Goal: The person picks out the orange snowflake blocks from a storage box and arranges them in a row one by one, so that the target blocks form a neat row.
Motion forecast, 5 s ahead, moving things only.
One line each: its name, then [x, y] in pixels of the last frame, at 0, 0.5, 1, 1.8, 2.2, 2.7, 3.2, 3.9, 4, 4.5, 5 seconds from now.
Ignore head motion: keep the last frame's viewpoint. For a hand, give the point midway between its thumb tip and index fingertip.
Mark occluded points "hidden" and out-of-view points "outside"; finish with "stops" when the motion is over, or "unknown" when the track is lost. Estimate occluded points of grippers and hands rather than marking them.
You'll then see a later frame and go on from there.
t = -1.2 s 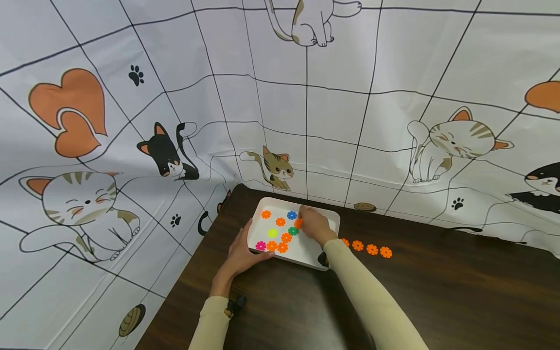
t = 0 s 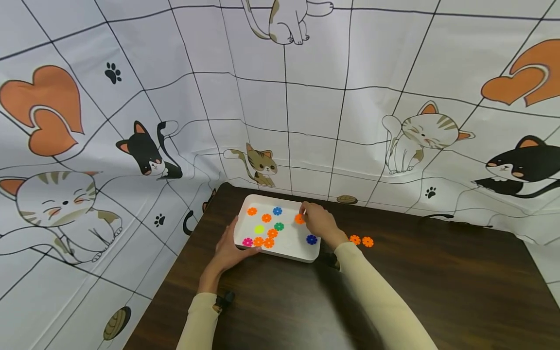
orange snowflake block: [300, 219] [320, 219] [348, 226] [374, 238] [381, 243] stops
right hand: [298, 215] [319, 216] [347, 223] [372, 235] [379, 240] [380, 240] [381, 240] [376, 236] [374, 235] [354, 227] [323, 226]

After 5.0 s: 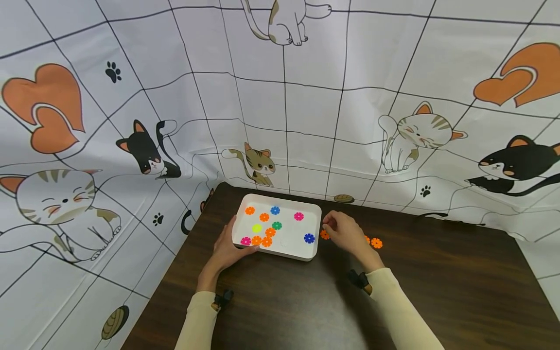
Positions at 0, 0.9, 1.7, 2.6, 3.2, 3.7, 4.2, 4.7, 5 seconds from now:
orange snowflake block: [270, 232] [270, 232] [270, 232] [270, 233] [278, 230] [294, 229] [315, 229] [332, 231] [346, 232]
right hand: [320, 225] [279, 233] [268, 231] [270, 229] [277, 227] [293, 225] [313, 226] [332, 228] [345, 229]

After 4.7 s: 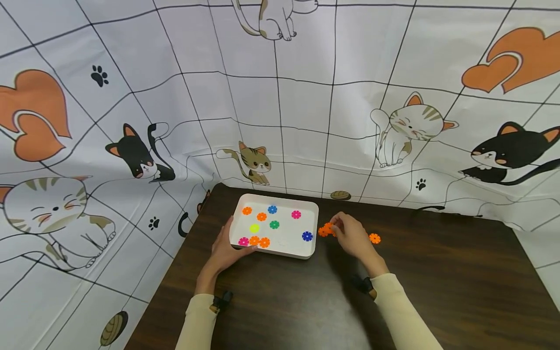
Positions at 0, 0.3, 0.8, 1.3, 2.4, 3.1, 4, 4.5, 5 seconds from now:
orange snowflake block: [329, 228] [343, 228] [367, 231] [384, 235] [387, 239] stops
right hand: [328, 225] [342, 226] [365, 228] [384, 232] [387, 237] [379, 229] [344, 222] [318, 224] [297, 228]

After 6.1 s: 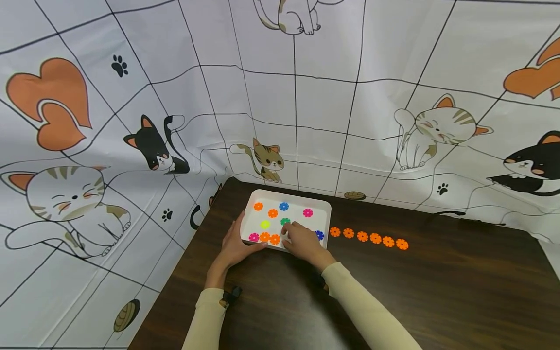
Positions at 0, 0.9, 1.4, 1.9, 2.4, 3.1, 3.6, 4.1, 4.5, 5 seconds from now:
orange snowflake block: [275, 239] [275, 239] [275, 239] [276, 238] [287, 234] [314, 233] [340, 234] [364, 236] [379, 240] [393, 242]
right hand: [279, 238] [271, 238] [272, 237] [276, 234] [285, 230] [312, 230] [338, 230] [363, 233] [376, 236] [392, 239]

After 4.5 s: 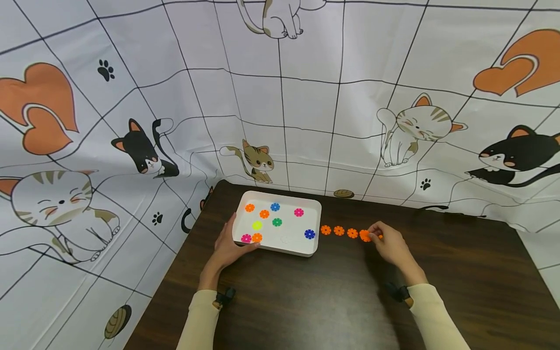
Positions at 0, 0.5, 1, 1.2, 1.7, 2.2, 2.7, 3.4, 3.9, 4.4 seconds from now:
orange snowflake block: [367, 236] [381, 237] [396, 240] [400, 241] [403, 241] [403, 241] [402, 241] hidden hidden [401, 241]
right hand: [365, 233] [380, 234] [396, 238] [401, 238] [405, 238] [404, 238] [404, 239] [386, 232] [364, 228] [343, 224]

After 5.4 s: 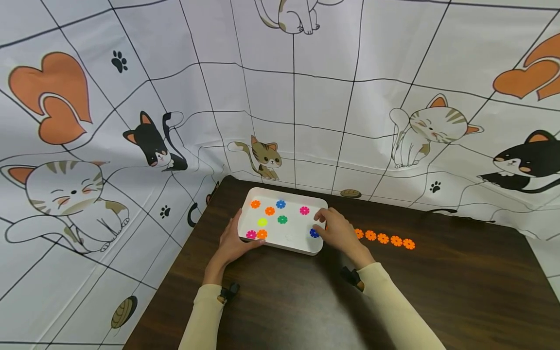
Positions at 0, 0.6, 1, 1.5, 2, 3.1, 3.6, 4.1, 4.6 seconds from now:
orange snowflake block: [262, 234] [262, 234] [262, 234] [262, 234] [262, 234] [262, 234] [264, 233] [270, 230] [280, 229]
right hand: [311, 224] [292, 228] [281, 231] [270, 233] [265, 233] [261, 233] [263, 231] [268, 228] [280, 227]

